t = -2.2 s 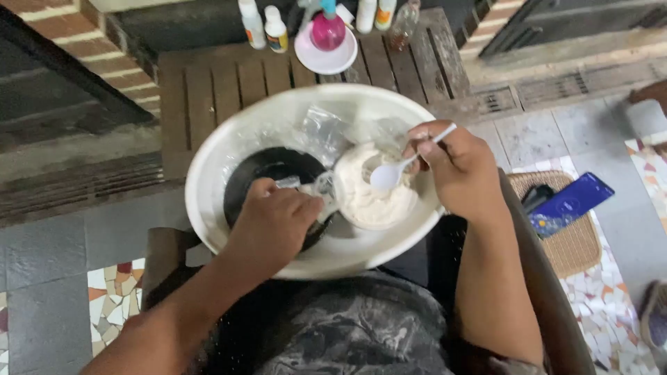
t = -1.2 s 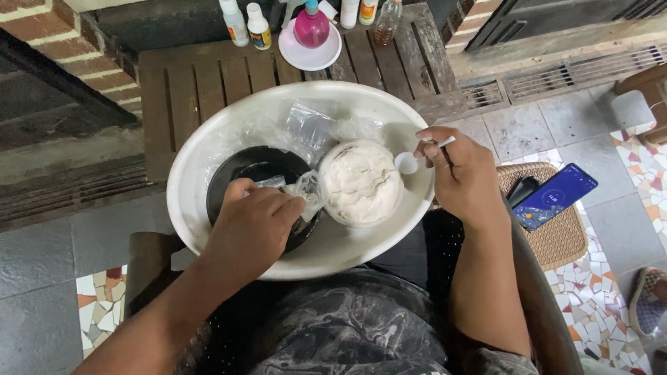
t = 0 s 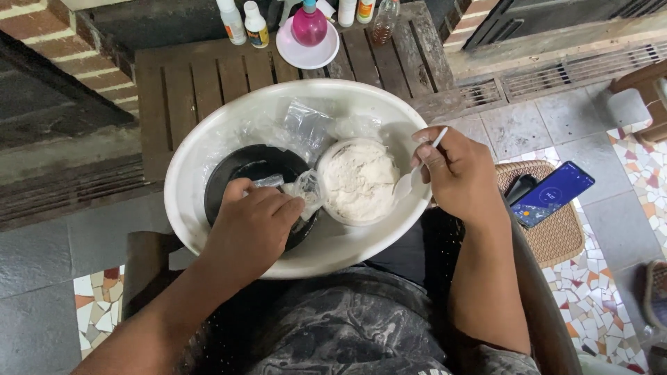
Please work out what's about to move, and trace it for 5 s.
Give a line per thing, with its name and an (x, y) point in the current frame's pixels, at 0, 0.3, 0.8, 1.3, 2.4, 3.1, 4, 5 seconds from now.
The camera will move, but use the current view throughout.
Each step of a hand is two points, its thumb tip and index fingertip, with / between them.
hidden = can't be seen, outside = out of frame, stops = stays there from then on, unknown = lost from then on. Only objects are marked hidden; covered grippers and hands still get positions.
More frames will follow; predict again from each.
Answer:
white plastic spoon: (417, 168) (405, 167) (403, 175) (381, 184) (355, 185) (409, 153) (392, 167) (408, 149)
right hand: (423, 145)/(414, 144) (407, 147)/(400, 147) (399, 157)/(398, 161) (380, 171)/(378, 175) (349, 178)/(355, 186) (417, 138)/(416, 142) (397, 155)/(389, 150) (425, 133)/(415, 127)

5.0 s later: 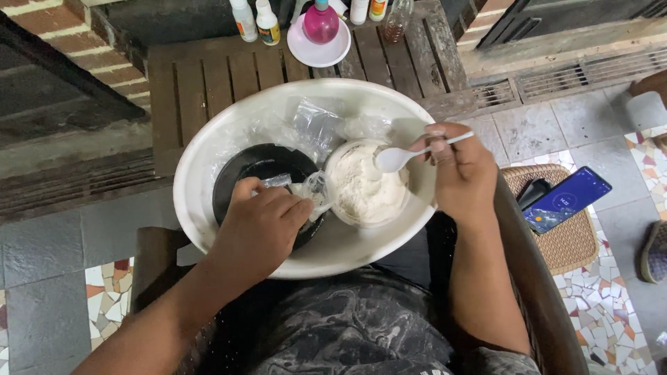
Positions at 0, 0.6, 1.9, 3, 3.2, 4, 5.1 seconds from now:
white plastic spoon: (419, 152) (403, 155) (409, 155) (329, 199) (379, 173) (397, 154) (400, 156)
right hand: (437, 136)/(427, 129) (419, 143)/(410, 138) (425, 140)/(416, 135) (337, 195)/(319, 195) (400, 165)/(387, 172) (414, 141)/(406, 138) (420, 141)/(410, 139)

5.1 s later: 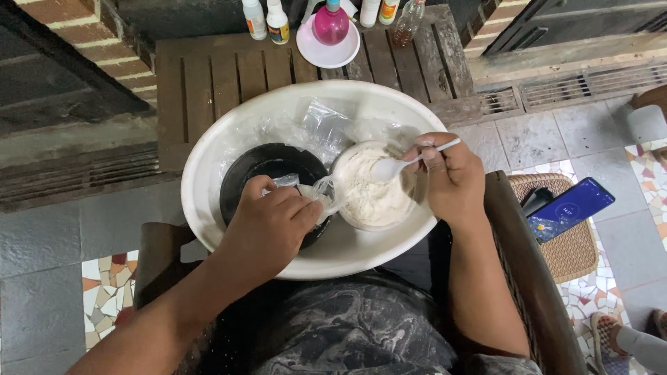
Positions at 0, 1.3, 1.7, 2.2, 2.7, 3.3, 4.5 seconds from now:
white plastic spoon: (411, 160) (348, 199) (351, 198) (412, 169) (424, 157) (416, 160) (415, 159)
right hand: (431, 147)/(422, 144) (362, 195)/(339, 197) (364, 196)/(341, 195) (432, 163)/(417, 158) (446, 144)/(434, 144) (435, 148)/(423, 148) (431, 147)/(421, 148)

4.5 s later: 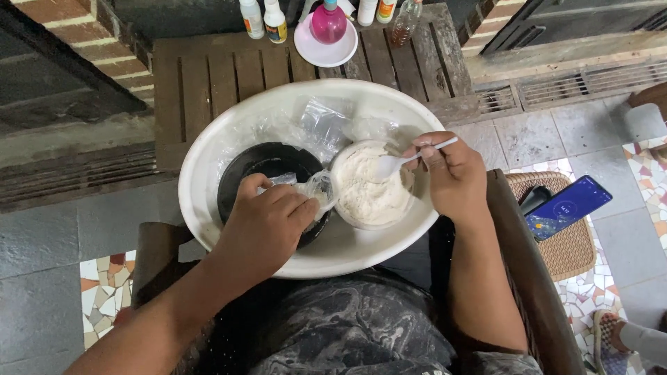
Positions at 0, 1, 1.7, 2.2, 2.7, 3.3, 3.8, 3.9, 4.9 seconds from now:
white plastic spoon: (413, 157) (420, 157) (344, 197) (409, 164) (423, 160) (418, 161) (426, 159) (429, 158) (403, 118)
left hand: (307, 212)/(315, 207) (308, 214)/(313, 207) (308, 210)/(314, 206) (310, 212)/(313, 208) (307, 213)/(313, 208) (307, 214)/(314, 207) (309, 215)/(312, 210) (308, 214)/(312, 208) (285, 209)/(307, 209)
right hand: (429, 146)/(418, 146) (445, 143)/(432, 142) (361, 191)/(341, 193) (432, 152)/(419, 150) (444, 144)/(432, 143) (439, 146)/(427, 147) (451, 140)/(440, 141) (458, 140)/(447, 139) (416, 90)/(402, 104)

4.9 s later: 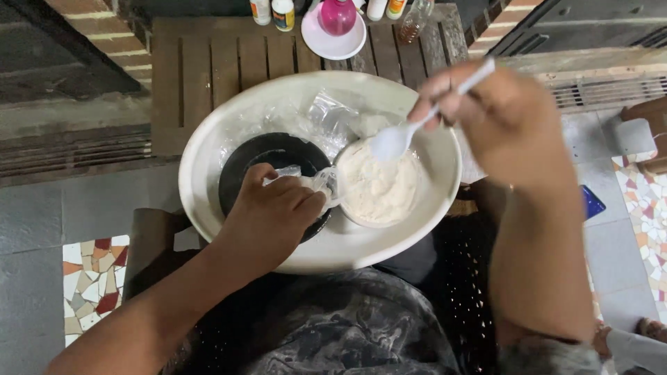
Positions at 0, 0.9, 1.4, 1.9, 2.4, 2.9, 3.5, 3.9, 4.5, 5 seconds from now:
white plastic spoon: (425, 118) (409, 137) (408, 151) (415, 143) (410, 146) (413, 144) (414, 143) (422, 141) (373, 195) (406, 145)
left hand: (291, 203)/(313, 204) (306, 190)/(318, 194) (307, 194)/(316, 195) (306, 196)/(318, 197) (301, 197)/(319, 197) (310, 198)/(321, 196) (307, 197)/(319, 198) (308, 210)/(320, 200) (313, 211)/(324, 205) (312, 205)/(325, 200)
right hand: (441, 89)/(425, 103) (423, 126)/(413, 125) (419, 142)/(407, 138) (428, 131)/(417, 129) (424, 135)/(413, 132) (427, 134)/(415, 130) (429, 131)/(417, 128) (440, 121)/(426, 117) (383, 195)/(358, 197) (419, 131)/(407, 127)

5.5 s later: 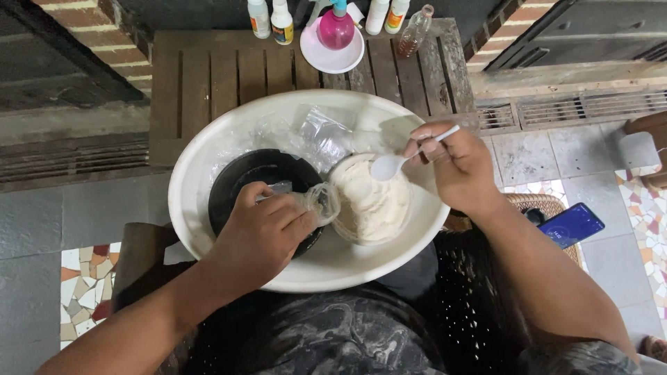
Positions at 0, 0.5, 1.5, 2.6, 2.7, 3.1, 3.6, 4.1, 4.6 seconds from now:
white plastic spoon: (412, 154) (402, 160) (404, 160) (381, 193) (359, 211) (402, 162) (389, 158) (401, 152) (404, 153)
right hand: (423, 141)/(410, 136) (414, 146)/(402, 142) (415, 147)/(403, 142) (395, 183)/(381, 185) (378, 207)/(356, 213) (416, 151)/(405, 149) (400, 150)/(392, 148) (412, 138)/(405, 138) (414, 139)/(407, 140)

